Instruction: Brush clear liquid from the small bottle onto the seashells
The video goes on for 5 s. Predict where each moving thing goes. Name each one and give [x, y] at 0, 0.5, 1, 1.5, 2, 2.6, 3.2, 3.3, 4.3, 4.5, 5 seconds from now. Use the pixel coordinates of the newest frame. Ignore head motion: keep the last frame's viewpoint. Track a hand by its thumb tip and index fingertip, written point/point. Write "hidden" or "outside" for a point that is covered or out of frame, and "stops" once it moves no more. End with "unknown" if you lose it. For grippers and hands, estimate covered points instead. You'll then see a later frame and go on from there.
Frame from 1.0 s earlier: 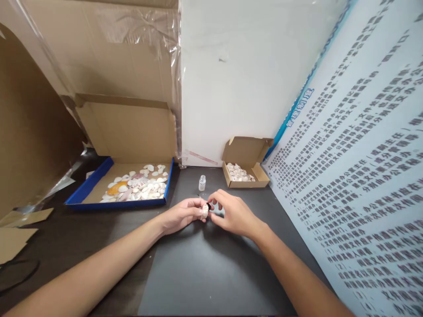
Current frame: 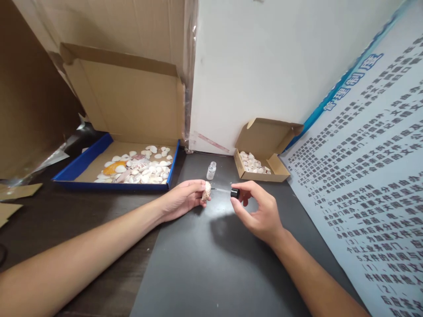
left hand: [209, 188]/[207, 194] [210, 194]/[207, 197] [206, 199]/[204, 198] [209, 198]/[206, 200] [210, 200]/[207, 199] [213, 194]/[208, 198] [212, 193]/[207, 199] [213, 194]/[207, 199] [210, 197]/[208, 195] stops

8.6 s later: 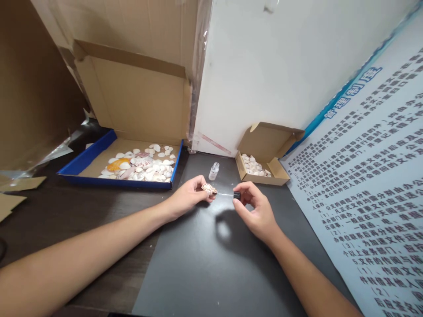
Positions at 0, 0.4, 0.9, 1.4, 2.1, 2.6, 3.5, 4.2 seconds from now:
brown-speckled ribbed seashell: [209, 189] [209, 187] [209, 186] [179, 150] [169, 155] [167, 156] [165, 154] hidden
left hand: [216, 193]/[206, 191] [212, 189]/[205, 188] [212, 188]/[205, 187] [177, 153]/[183, 151] [168, 159]/[172, 159] [164, 158]/[170, 157] [161, 156]/[168, 155] [163, 172]/[171, 170]

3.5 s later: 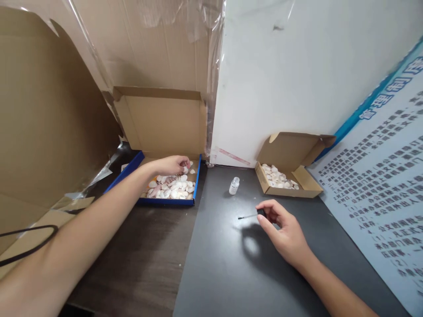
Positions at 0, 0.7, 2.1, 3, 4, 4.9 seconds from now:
black-capped applicator brush: [254, 214] [257, 215] [258, 214] [261, 210] [280, 198] [273, 205]
small white seashell: hidden hidden hidden [225, 198] [236, 191] hidden
small clear bottle: [234, 186] [234, 186] [234, 186] [234, 186] [243, 193] [256, 207]
left hand: [183, 173]/[189, 171] [186, 189]/[192, 186] [198, 168]/[187, 174] [229, 203]/[225, 201] [240, 196]/[239, 194] [248, 209]/[250, 208]
right hand: [259, 214]/[257, 212] [261, 213]/[261, 210] [261, 216]/[259, 211] [264, 213]/[263, 207] [285, 202]/[282, 194] [273, 207]/[266, 200]

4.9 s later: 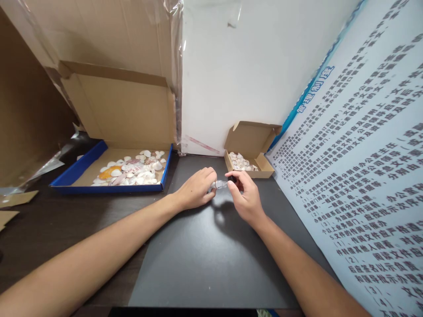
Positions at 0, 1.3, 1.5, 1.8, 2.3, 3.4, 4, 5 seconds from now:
black-capped applicator brush: [231, 180] [234, 176] [234, 176] [233, 176] [233, 177] [220, 186] [219, 188] [216, 190]
small white seashell: hidden hidden [204, 174] [199, 167] [198, 168] [203, 191] stops
small clear bottle: [219, 185] [214, 178] [209, 174] [203, 168] stops
left hand: [213, 189]/[214, 188] [212, 183]/[209, 182] [209, 179]/[204, 179] [205, 173]/[199, 172] [204, 174]/[198, 172] [210, 194]/[203, 196] stops
right hand: [230, 182]/[225, 177] [240, 175]/[236, 172] [241, 175]/[237, 172] [240, 175]/[236, 173] [238, 176]/[235, 173] [223, 189]/[222, 185] [222, 192]/[220, 186] [222, 193]/[219, 187]

